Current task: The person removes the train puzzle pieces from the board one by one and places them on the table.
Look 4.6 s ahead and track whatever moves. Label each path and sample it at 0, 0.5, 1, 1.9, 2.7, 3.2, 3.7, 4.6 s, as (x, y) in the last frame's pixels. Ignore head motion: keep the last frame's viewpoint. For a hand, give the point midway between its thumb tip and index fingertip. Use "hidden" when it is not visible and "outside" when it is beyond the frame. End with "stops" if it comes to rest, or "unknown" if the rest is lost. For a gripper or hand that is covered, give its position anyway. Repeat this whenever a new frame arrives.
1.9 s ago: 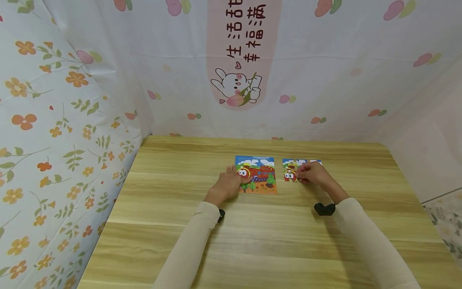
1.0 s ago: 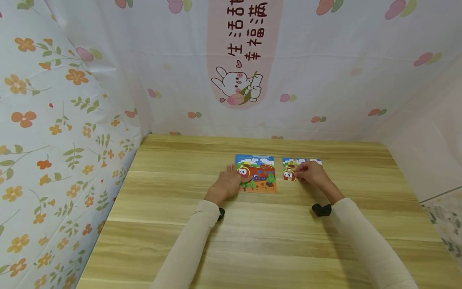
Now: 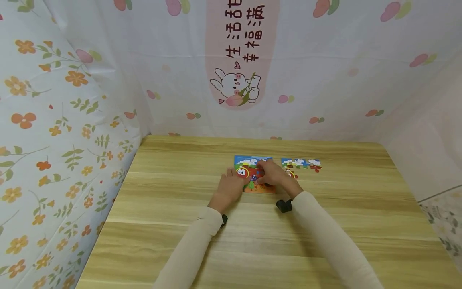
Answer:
red and blue train body puzzle piece: (253, 174) (254, 175) (254, 173) (257, 172) (278, 170) (294, 171) (304, 176) (306, 177)
right hand: (258, 175) (258, 176) (260, 172) (261, 167) (284, 163) (300, 167) (311, 170) (312, 172)

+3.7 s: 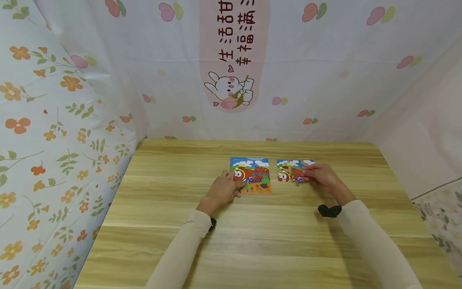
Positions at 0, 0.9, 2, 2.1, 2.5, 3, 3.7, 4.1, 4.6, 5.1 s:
right hand: (305, 171) (307, 173) (305, 173) (304, 173) (304, 174) (304, 171) (276, 173) (264, 178) (264, 177) (264, 173)

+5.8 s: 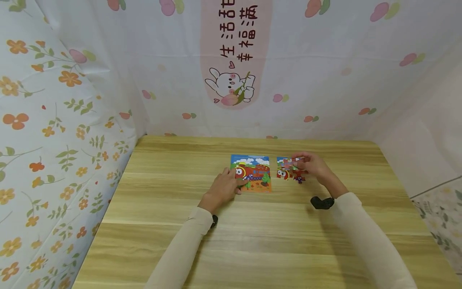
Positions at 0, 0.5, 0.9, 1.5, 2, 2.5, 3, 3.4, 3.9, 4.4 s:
red and green train rear puzzle piece: (291, 165) (304, 166) (309, 169) (312, 171) (314, 175) (312, 174) (312, 174) (312, 174) hidden hidden
right hand: (295, 161) (309, 161) (317, 166) (322, 170) (323, 174) (322, 174) (323, 176) (322, 175) (295, 174) (288, 175)

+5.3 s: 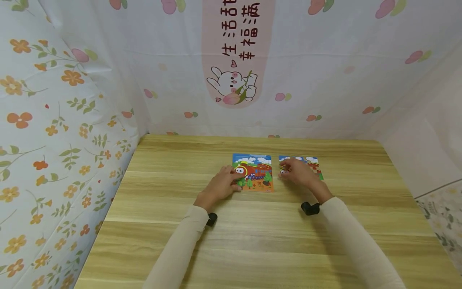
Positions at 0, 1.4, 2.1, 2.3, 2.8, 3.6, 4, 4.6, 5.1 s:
corner puzzle piece with green cactus: (242, 184) (240, 182) (240, 181) (240, 181) (240, 180) (244, 178) (260, 175) (271, 177) (280, 180)
right hand: (282, 171) (245, 185) (246, 185) (246, 184) (246, 179) (254, 171) (267, 170) (279, 172) (287, 176)

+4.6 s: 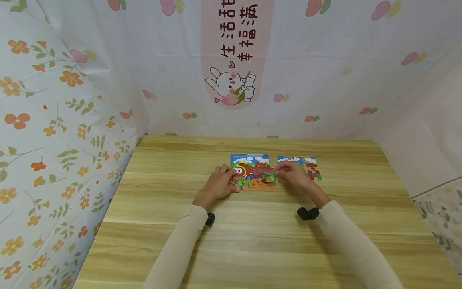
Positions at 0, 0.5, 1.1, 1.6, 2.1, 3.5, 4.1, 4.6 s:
corner puzzle piece with green cactus: (270, 177) (279, 180) (285, 186) (286, 188) (287, 187) (285, 187) hidden hidden
right hand: (278, 172) (286, 176) (292, 182) (293, 185) (292, 184) (288, 186) (275, 180) (263, 178)

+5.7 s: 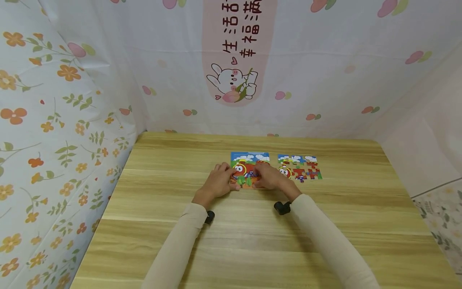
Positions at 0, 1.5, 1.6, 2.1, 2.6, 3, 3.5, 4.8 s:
orange desert edge puzzle piece: (251, 183) (272, 181) (273, 181) (282, 183) (296, 184) (302, 185) stops
right hand: (256, 182) (279, 178) (280, 178) (291, 180) (304, 181) (311, 183) (313, 186) (312, 189)

